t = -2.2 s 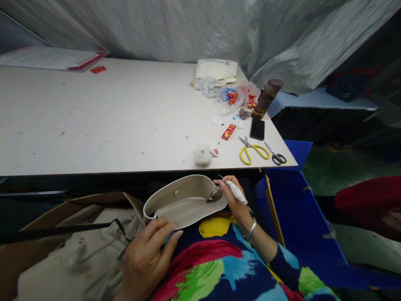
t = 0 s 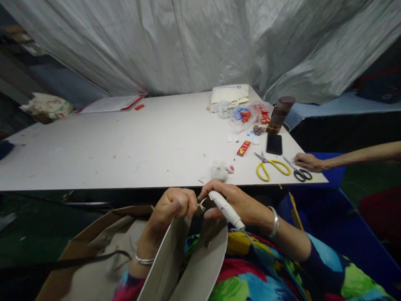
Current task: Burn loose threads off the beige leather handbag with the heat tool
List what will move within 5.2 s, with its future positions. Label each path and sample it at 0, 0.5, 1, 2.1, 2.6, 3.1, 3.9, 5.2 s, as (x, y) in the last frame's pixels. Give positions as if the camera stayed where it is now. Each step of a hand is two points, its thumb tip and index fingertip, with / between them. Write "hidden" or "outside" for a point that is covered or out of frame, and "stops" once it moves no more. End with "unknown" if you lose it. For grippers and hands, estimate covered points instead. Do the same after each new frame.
beige leather handbag: (191, 255) (188, 256) (191, 256) (203, 246) (215, 212) (213, 215) (211, 220) (207, 226)
white pen-shaped heat tool: (226, 210) (221, 216) (221, 215) (226, 222) (242, 198) (264, 135) (244, 173) (233, 173)
left hand: (185, 198)/(175, 221) (187, 189)/(181, 212) (192, 191)/(195, 209) (211, 209)/(208, 207) (212, 201)/(207, 207) unknown
right hand: (204, 217)/(202, 200) (201, 214)/(202, 204) (206, 209)/(204, 202) (210, 207)/(212, 206) (225, 185)/(230, 178) (254, 125)/(249, 130) (230, 170)/(230, 173) (222, 171)/(223, 173)

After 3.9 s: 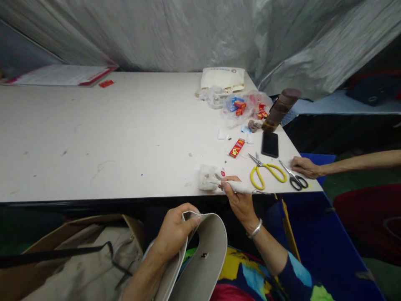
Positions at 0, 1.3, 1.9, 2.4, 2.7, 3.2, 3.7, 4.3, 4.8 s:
beige leather handbag: (195, 258) (190, 267) (189, 278) (193, 274) (197, 271) (179, 257) (183, 260) (180, 271) (180, 277)
white pen-shaped heat tool: (240, 187) (226, 186) (240, 205) (228, 204) (229, 196) (234, 200) (229, 196) (227, 197) (219, 197)
left hand: (204, 216)/(199, 219) (202, 220)/(198, 221) (207, 225)/(205, 225) (210, 227)/(209, 229) (214, 229)/(212, 229) (183, 205)/(177, 205) (184, 207)/(177, 206) (187, 210)/(175, 205) (187, 215)/(176, 207)
right hand: (223, 183)/(222, 184) (213, 184)/(214, 184) (219, 206)/(217, 212) (213, 207)/(217, 216) (214, 201)/(221, 212) (218, 190)/(216, 192) (212, 189)/(212, 190) (208, 197)/(207, 201) (199, 202)/(199, 204)

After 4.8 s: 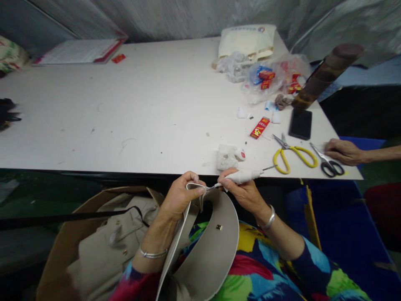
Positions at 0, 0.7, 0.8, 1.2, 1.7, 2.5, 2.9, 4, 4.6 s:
beige leather handbag: (204, 242) (204, 244) (206, 233) (205, 224) (205, 220) (201, 212) stops
white pen-shaped heat tool: (242, 176) (241, 226) (249, 212) (245, 166) (249, 171) (244, 181) stops
left hand: (208, 191)/(196, 184) (207, 187)/(195, 182) (206, 186)/(193, 182) (204, 187)/(188, 180) (203, 185)/(192, 173) (199, 180)/(189, 173) stops
right hand: (221, 179)/(219, 182) (214, 213)/(213, 207) (228, 201)/(224, 192) (245, 160)/(242, 152) (243, 162)/(244, 155) (233, 171)/(235, 169) stops

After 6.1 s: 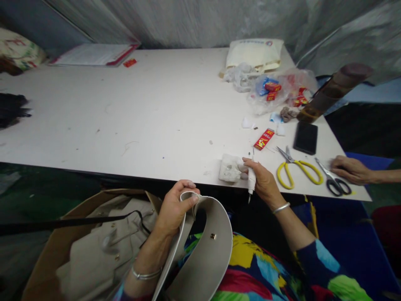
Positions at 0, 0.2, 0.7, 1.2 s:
beige leather handbag: (197, 245) (199, 248) (199, 260) (194, 295)
white pen-shaped heat tool: (251, 179) (251, 179) (240, 211) (229, 234)
left hand: (202, 196)/(193, 188) (203, 198)/(195, 189) (208, 207)/(203, 195) (212, 227)/(211, 205)
right hand: (246, 173)/(243, 165) (245, 174)/(242, 164) (221, 203)/(227, 191) (208, 230)/(215, 222)

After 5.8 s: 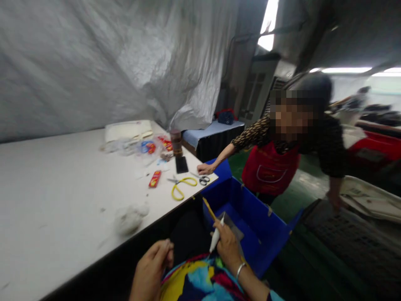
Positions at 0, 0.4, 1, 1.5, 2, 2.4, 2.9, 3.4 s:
white pen-shaped heat tool: (216, 237) (218, 238) (219, 239) (218, 239) (204, 243) (193, 247) (192, 254) (192, 252)
right hand: (219, 235)/(214, 227) (216, 235)/(215, 228) (215, 236)/(215, 229) (214, 236)/(216, 228) (190, 231)/(194, 226) (180, 239)/(182, 231) (179, 242)/(179, 236) (180, 240)/(181, 236)

